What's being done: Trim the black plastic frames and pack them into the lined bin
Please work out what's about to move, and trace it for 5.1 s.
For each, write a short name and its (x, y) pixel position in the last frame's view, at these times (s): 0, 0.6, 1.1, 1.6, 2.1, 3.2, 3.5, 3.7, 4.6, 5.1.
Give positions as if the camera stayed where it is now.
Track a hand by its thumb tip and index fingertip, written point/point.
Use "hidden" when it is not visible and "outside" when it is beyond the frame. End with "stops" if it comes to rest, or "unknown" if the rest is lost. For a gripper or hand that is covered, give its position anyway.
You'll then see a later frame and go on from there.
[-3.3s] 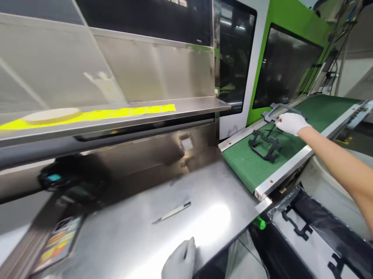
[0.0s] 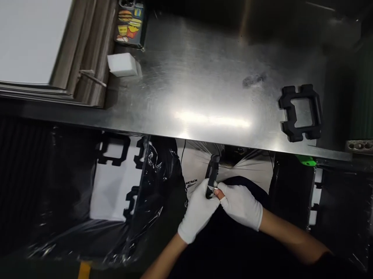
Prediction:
black plastic frame: (212, 175) (214, 175) (215, 174) (214, 175) (215, 175) (207, 181) (206, 180) (207, 180) (195, 118) (209, 107)
slim utility knife: (217, 189) (216, 189) (217, 189) (216, 189) (231, 166) (228, 197) (228, 197) (228, 197) (259, 123) (216, 127)
left hand: (217, 195)/(216, 192) (220, 192)/(219, 190) (222, 192)/(221, 192) (219, 192)/(219, 191) (209, 193)/(209, 194) (226, 199)/(215, 197) (227, 199)/(215, 198) (229, 198)/(214, 200) (191, 110)/(194, 145) (206, 98)/(210, 128)
right hand: (216, 190)/(217, 192) (218, 189)/(218, 191) (220, 190)/(220, 193) (218, 190)/(219, 192) (224, 174)/(222, 164) (229, 201)/(233, 204) (229, 200)/(234, 203) (229, 201)/(234, 204) (258, 131)/(256, 136) (223, 130)/(219, 124)

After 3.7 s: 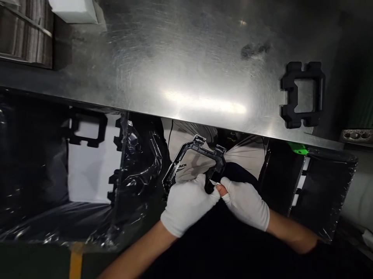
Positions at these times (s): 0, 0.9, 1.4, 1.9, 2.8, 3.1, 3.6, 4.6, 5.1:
black plastic frame: (195, 166) (170, 81) (193, 73) (193, 70) (119, 133) (75, 145) (101, 152) (107, 162) (111, 165)
slim utility knife: (216, 184) (256, 104) (205, 105) (228, 86) (243, 102) stops
white sponge block: (73, 9) (73, 9) (73, 9) (73, 9) (73, 9) (67, 5) (121, 125) (119, 138) (128, 134)
left hand: (217, 184)/(201, 186) (162, 67)/(169, 121) (189, 58)/(194, 103) (184, 54)/(193, 101) outside/(114, 125) (122, 175)/(104, 173) (122, 180)/(117, 171) (126, 192)/(128, 184) (129, 193)/(132, 184)
right hand: (217, 187)/(222, 190) (254, 113)/(250, 120) (213, 110)/(210, 104) (233, 90)/(230, 91) (174, 106)/(171, 125) (63, 11)/outside (107, 144)/(72, 118) (105, 166)/(69, 144) (115, 162)/(73, 136)

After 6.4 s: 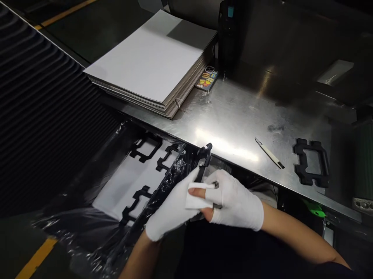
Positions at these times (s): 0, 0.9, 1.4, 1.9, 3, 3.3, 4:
black plastic frame: (202, 169) (189, 169) (112, 188) (117, 188) (61, 200) hidden hidden
white sponge block: (199, 197) (176, 191) (229, 149) (234, 129) (239, 121) stops
white cardboard sheet: (152, 57) (152, 57) (152, 57) (152, 57) (142, 56) (130, 154) (122, 195)
left hand: (208, 194)/(211, 175) (199, 199)/(202, 178) (114, 181)/(111, 189) (134, 192)/(128, 196) (100, 96)/(135, 106) (82, 177)/(75, 181) (91, 211)/(86, 222)
right hand: (202, 197)/(194, 182) (194, 195)/(177, 182) (230, 155)/(235, 144) (231, 135)/(239, 130) (162, 98)/(161, 102) (136, 136)/(131, 123) (169, 162)/(173, 158)

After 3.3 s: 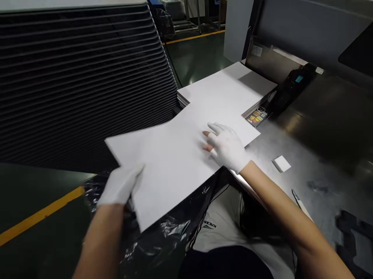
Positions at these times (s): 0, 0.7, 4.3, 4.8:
white cardboard sheet: (181, 159) (152, 189) (160, 180) (176, 175)
left hand: (147, 166)/(140, 167) (125, 193)/(115, 201) (157, 179)/(148, 182) unknown
right hand: (199, 150)/(199, 138) (198, 175)/(202, 171) (319, 236)/(313, 235) (338, 246)/(345, 242)

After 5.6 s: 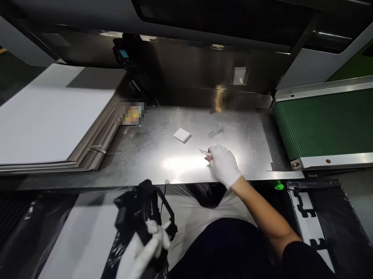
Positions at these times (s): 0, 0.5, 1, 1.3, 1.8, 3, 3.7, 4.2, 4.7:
black plastic frame: (146, 221) (193, 220) (201, 220) (203, 218) (199, 215) (191, 221) (185, 216) (198, 188) (197, 166)
slim utility knife: (206, 153) (208, 222) (206, 237) (207, 237) (218, 227) (211, 238) (234, 214) (238, 185) (240, 180)
left hand: (173, 238)/(172, 221) (204, 241)/(201, 239) (208, 241)/(206, 244) (209, 237)/(204, 246) (205, 236)/(206, 235) (210, 235)/(198, 247) (182, 221)/(187, 251) (175, 184)/(208, 199) (203, 180)/(205, 172)
right hand: (207, 160)/(208, 160) (210, 219)/(217, 230) (205, 236)/(212, 250) (206, 235)/(210, 251) (213, 228)/(219, 240) (211, 238)/(218, 249) (230, 214)/(232, 226) (234, 187)/(233, 192) (228, 176)/(226, 180)

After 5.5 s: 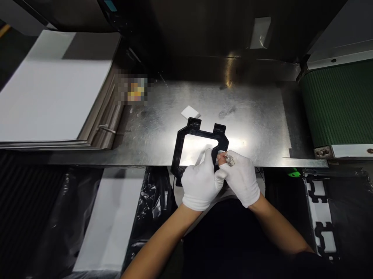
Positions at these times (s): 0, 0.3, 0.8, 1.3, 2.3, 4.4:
black plastic frame: (199, 151) (196, 151) (206, 143) (212, 143) (195, 151) hidden
slim utility knife: (228, 159) (232, 160) (233, 151) (219, 155) (237, 130) (237, 130)
left hand: (229, 172)/(210, 150) (221, 164)/(212, 153) (202, 138)/(208, 151) (212, 139)/(215, 153) (179, 143)/(176, 166) (205, 133)/(204, 138)
right hand: (218, 156)/(218, 163) (223, 161)/(223, 162) (237, 157)/(234, 151) (224, 157)/(224, 155) (227, 136)/(216, 132) unknown

